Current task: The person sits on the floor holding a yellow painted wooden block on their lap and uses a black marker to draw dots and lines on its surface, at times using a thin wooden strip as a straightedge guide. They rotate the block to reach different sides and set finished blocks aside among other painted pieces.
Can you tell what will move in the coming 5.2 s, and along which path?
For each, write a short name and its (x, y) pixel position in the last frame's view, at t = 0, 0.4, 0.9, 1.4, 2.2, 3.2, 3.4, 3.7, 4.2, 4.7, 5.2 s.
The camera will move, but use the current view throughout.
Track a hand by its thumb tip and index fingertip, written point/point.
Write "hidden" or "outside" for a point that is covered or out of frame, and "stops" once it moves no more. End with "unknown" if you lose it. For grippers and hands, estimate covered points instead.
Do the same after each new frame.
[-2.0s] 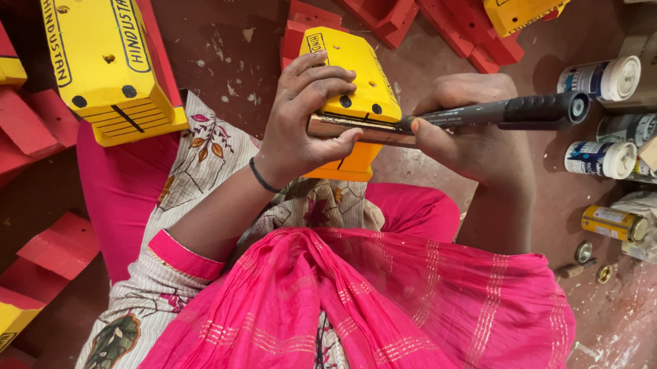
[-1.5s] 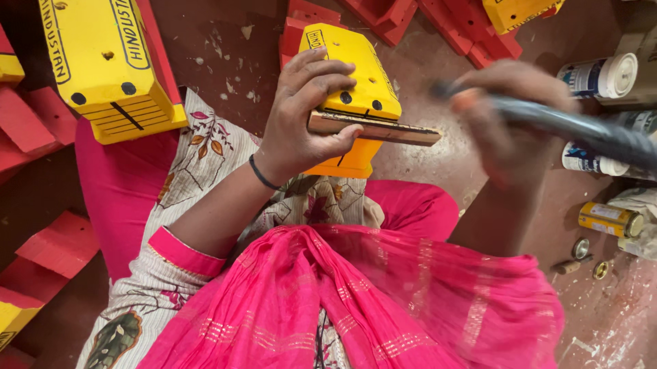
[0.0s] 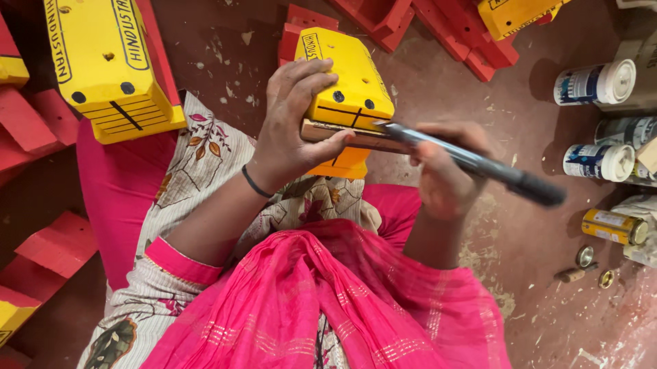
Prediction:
yellow wooden toy truck block with red base: (344, 90) (339, 78) (340, 90) (341, 90) (344, 95) (351, 93) stops
black marker: (470, 162) (414, 117) (439, 120) (449, 127) (456, 163) (448, 167) stops
thin wooden strip: (365, 138) (322, 131) (357, 139) (362, 140) (364, 139) (369, 139) stops
left hand: (347, 136)/(331, 78) (350, 135)/(336, 78) (349, 135)/(335, 78) (351, 136)/(334, 77) (343, 134)/(327, 79) (352, 140)/(338, 84) (354, 144)/(338, 79) (353, 139)/(338, 86) (354, 145)/(338, 80) (353, 145)/(340, 89) (358, 149)/(341, 87)
right hand: (432, 146)/(431, 128) (348, 118)/(355, 112) (371, 126)/(381, 116) (382, 131)/(390, 121) (431, 147)/(452, 126) (419, 148)/(438, 136) stops

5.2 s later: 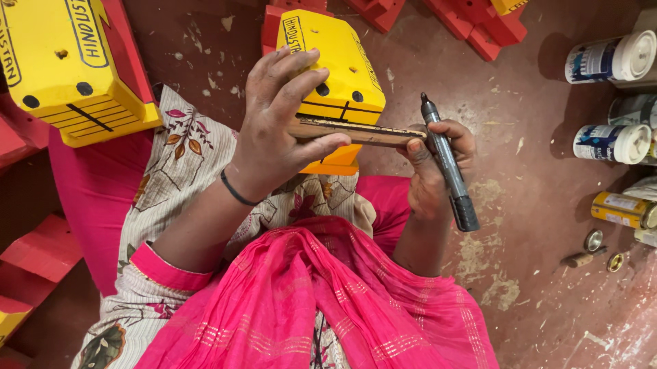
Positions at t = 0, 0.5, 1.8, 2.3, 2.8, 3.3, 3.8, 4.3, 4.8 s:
yellow wooden toy truck block with red base: (335, 83) (334, 83) (330, 77) (329, 79) (332, 81) (334, 81) (334, 84) (323, 91) (327, 89)
black marker: (448, 161) (448, 162) (426, 114) (425, 112) (463, 120) (481, 121) (422, 169) (415, 191) (386, 152)
thin wooden strip: (358, 134) (358, 135) (320, 131) (319, 131) (358, 134) (359, 134) (354, 142) (189, 184) (183, 99)
left hand: (344, 142)/(320, 75) (345, 142)/(319, 71) (350, 136)/(312, 64) (349, 136)/(316, 70) (347, 139)/(314, 73) (346, 137)/(313, 72) (344, 156)/(321, 90) (264, 129)/(246, 123) (269, 73)/(262, 67)
right hand: (414, 142)/(437, 126) (413, 143)/(438, 127) (358, 115)/(362, 106) (354, 116)/(360, 105) (387, 123)/(396, 116) (413, 117)/(425, 118) (413, 151)/(427, 135) (417, 181)/(429, 158) (391, 139)/(390, 119)

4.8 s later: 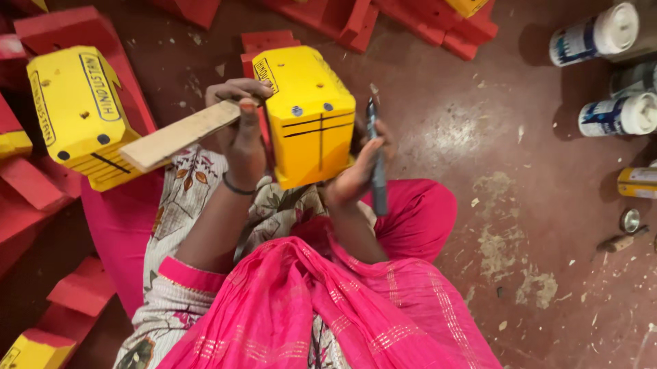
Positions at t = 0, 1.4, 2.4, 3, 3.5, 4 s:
black marker: (376, 156) (372, 196) (380, 192) (392, 188) (426, 177) (414, 163)
thin wooden strip: (183, 134) (179, 138) (178, 137) (177, 136) (209, 119) (345, 151)
left hand: (251, 101)/(247, 98) (222, 143)/(220, 141) (220, 142)/(219, 140) (220, 143)/(219, 140) (233, 156)/(217, 147) (316, 170)/(297, 155)
right hand: (377, 143)/(375, 126) (344, 171)/(356, 154) (356, 167)/(368, 156) (365, 163)/(376, 150) (426, 145)/(425, 132) (381, 144)/(405, 125)

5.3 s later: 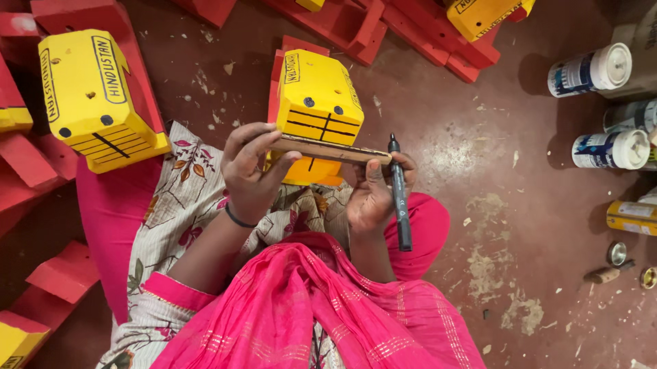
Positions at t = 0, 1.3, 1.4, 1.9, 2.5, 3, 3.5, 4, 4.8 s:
black marker: (399, 192) (404, 194) (403, 194) (403, 196) (402, 193) (404, 193) (457, 189) (379, 122) (376, 117)
thin wooden strip: (331, 152) (333, 153) (332, 153) (334, 155) (336, 156) (336, 155) (336, 154) (301, 146) (301, 146)
left hand: (297, 154)/(278, 131) (301, 155)/(279, 103) (302, 151)/(285, 89) (313, 154)/(303, 98) (313, 154)/(305, 97) (313, 155)/(305, 97) (315, 154)/(307, 97) stops
right hand: (375, 163)/(397, 155) (378, 167)/(401, 159) (379, 166)/(402, 159) (380, 167)/(402, 161) (382, 167)/(403, 156) (382, 168)/(403, 157) (444, 167)/(441, 140) (316, 130)/(323, 122) (314, 135)/(323, 126)

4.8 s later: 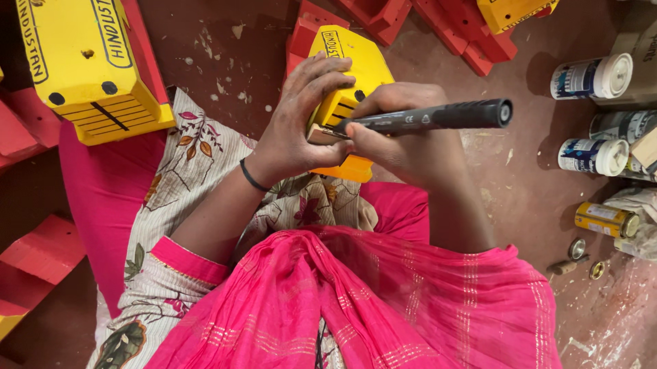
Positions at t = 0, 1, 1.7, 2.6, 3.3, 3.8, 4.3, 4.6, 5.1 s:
black marker: (423, 119) (451, 134) (440, 132) (457, 139) (458, 142) (465, 154) (413, 139) (457, 143) (466, 151)
thin wooden strip: (328, 137) (358, 145) (354, 145) (361, 148) (359, 148) (359, 147) (324, 138) (361, 147) (359, 148)
right hand: (352, 130)/(362, 121) (380, 138)/(388, 127) (368, 136)/(378, 125) (383, 139)/(388, 130) (390, 144)/(396, 135) (391, 147)/(397, 135) (349, 134)/(356, 122) (385, 140)/(391, 131) (397, 146)/(403, 139)

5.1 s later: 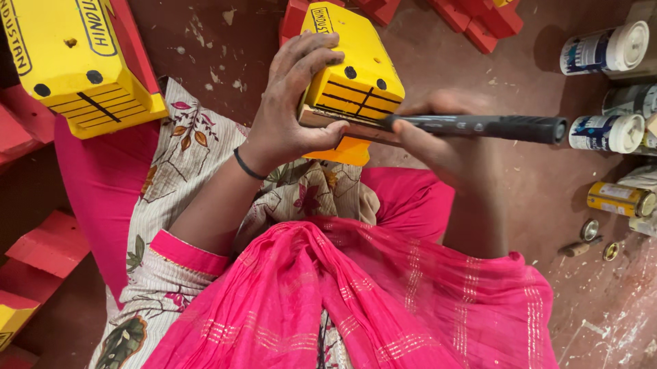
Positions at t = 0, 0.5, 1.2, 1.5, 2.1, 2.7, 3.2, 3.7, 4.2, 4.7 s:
black marker: (470, 126) (446, 162) (427, 174) (427, 175) (430, 176) (436, 171) (440, 173) (442, 173) (444, 172) (473, 164)
left hand: (339, 127)/(336, 60) (335, 120)/(308, 77) (321, 131)/(296, 110) (320, 131)/(294, 114) (320, 135)/(298, 113) (318, 132)/(322, 61) (328, 135)/(329, 62) (337, 136)/(329, 60) stops
right hand: (397, 124)/(404, 117) (427, 141)/(437, 123) (400, 154)/(415, 139) (400, 154)/(415, 140) (402, 155)/(418, 142) (405, 154)/(418, 137) (406, 156)/(419, 140) (406, 156)/(417, 141) (409, 154)/(420, 139) (469, 146)/(471, 116)

